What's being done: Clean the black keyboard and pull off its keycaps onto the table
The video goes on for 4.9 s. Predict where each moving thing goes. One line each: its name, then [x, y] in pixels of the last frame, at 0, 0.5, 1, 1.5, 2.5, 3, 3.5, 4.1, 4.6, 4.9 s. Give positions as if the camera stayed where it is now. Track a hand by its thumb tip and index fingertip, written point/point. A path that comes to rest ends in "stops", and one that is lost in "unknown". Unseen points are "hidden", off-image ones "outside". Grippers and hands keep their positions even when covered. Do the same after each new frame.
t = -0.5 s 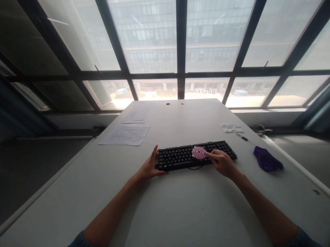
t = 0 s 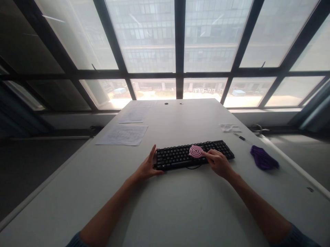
pink spiral brush: [197, 152] [196, 150] [194, 148] [185, 153] [196, 146] [191, 148] [203, 146] [216, 147] [230, 145] [227, 145]
right hand: [208, 157]/[201, 152] [207, 156]/[200, 151] [204, 156]/[198, 149] [195, 160]/[189, 154] [207, 153]/[200, 146] [196, 154]/[193, 147] [208, 154]/[205, 147] [222, 156]/[219, 149] [233, 153]/[233, 147] [232, 153]/[231, 147]

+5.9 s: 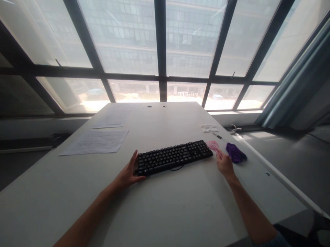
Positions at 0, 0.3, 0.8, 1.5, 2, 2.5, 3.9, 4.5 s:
pink spiral brush: [213, 146] [212, 147] [212, 147] [206, 150] [194, 155] [215, 149] [212, 149] [175, 159]
right hand: [217, 153]/[215, 148] [217, 154]/[214, 148] [218, 155]/[215, 148] [215, 158]/[211, 152] [203, 162]/[198, 155] [220, 157]/[218, 151] [217, 157]/[215, 151] [178, 171]/[178, 159]

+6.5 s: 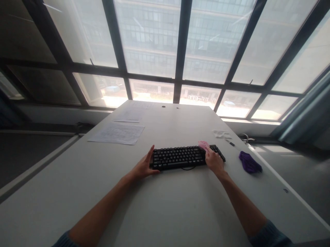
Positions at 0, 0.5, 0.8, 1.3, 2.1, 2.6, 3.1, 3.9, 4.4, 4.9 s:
pink spiral brush: [204, 145] [218, 146] [197, 147] [158, 153] [157, 158] [190, 152] [179, 156] [185, 161] [185, 157] [191, 157]
right hand: [207, 152]/[206, 147] [220, 152]/[221, 148] [199, 153]/[199, 148] [160, 162]/[160, 153] [162, 170]/[160, 158] [195, 161]/[194, 153] [181, 168]/[182, 156] [194, 170]/[191, 160] [194, 168]/[190, 160] [199, 168]/[196, 160]

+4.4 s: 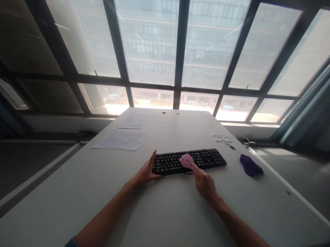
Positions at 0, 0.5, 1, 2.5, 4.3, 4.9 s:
pink spiral brush: [187, 161] [193, 161] [194, 161] [211, 156] [239, 144] [239, 143]
right hand: [196, 172]/[192, 164] [201, 172]/[197, 164] [203, 171]/[198, 163] [215, 167]/[212, 159] [245, 147]/[246, 149] [247, 147]/[247, 149]

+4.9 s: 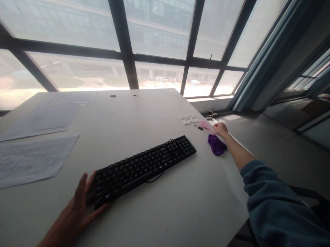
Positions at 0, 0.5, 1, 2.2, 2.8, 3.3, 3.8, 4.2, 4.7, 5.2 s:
black wire keycap puller: [200, 128] [200, 128] [199, 120] [85, 184] [75, 207] [82, 199] [87, 187] [91, 181] [89, 182] [98, 172]
black keycap: hidden hidden hidden hidden hidden hidden hidden outside outside [23, 187]
right hand: [213, 127]/[213, 128] [201, 132]/[201, 130] [197, 124]/[197, 121] [81, 190]/[82, 191] [76, 207]/[75, 213] [81, 200]/[82, 204] [86, 192]/[84, 198] [89, 187]/[85, 192] [88, 189]/[85, 194] [92, 180]/[92, 179]

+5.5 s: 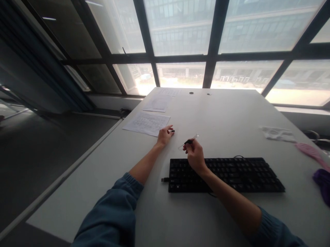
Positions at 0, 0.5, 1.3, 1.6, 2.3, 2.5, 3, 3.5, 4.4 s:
black wire keycap puller: [189, 142] [182, 150] [186, 149] [187, 149] [185, 149] [188, 147] [191, 145] [185, 152] [189, 150]
black keycap: hidden hidden [182, 160] [181, 157] [180, 156] [177, 145] [176, 130] [173, 132] [173, 133]
left hand: [173, 133]/[173, 126] [173, 132]/[171, 124] [182, 161]/[184, 156] [183, 156]/[184, 155] [182, 158]/[181, 154] [179, 146]/[179, 143] [180, 134]/[181, 127] [176, 132]/[178, 128] [186, 160]/[188, 157]
right hand: [187, 144]/[186, 145] [183, 154]/[180, 156] [187, 153]/[185, 155] [186, 153]/[184, 154] [185, 153]/[183, 154] [186, 151]/[185, 150] [189, 149]/[187, 148] [187, 155]/[184, 157] [190, 153]/[189, 156]

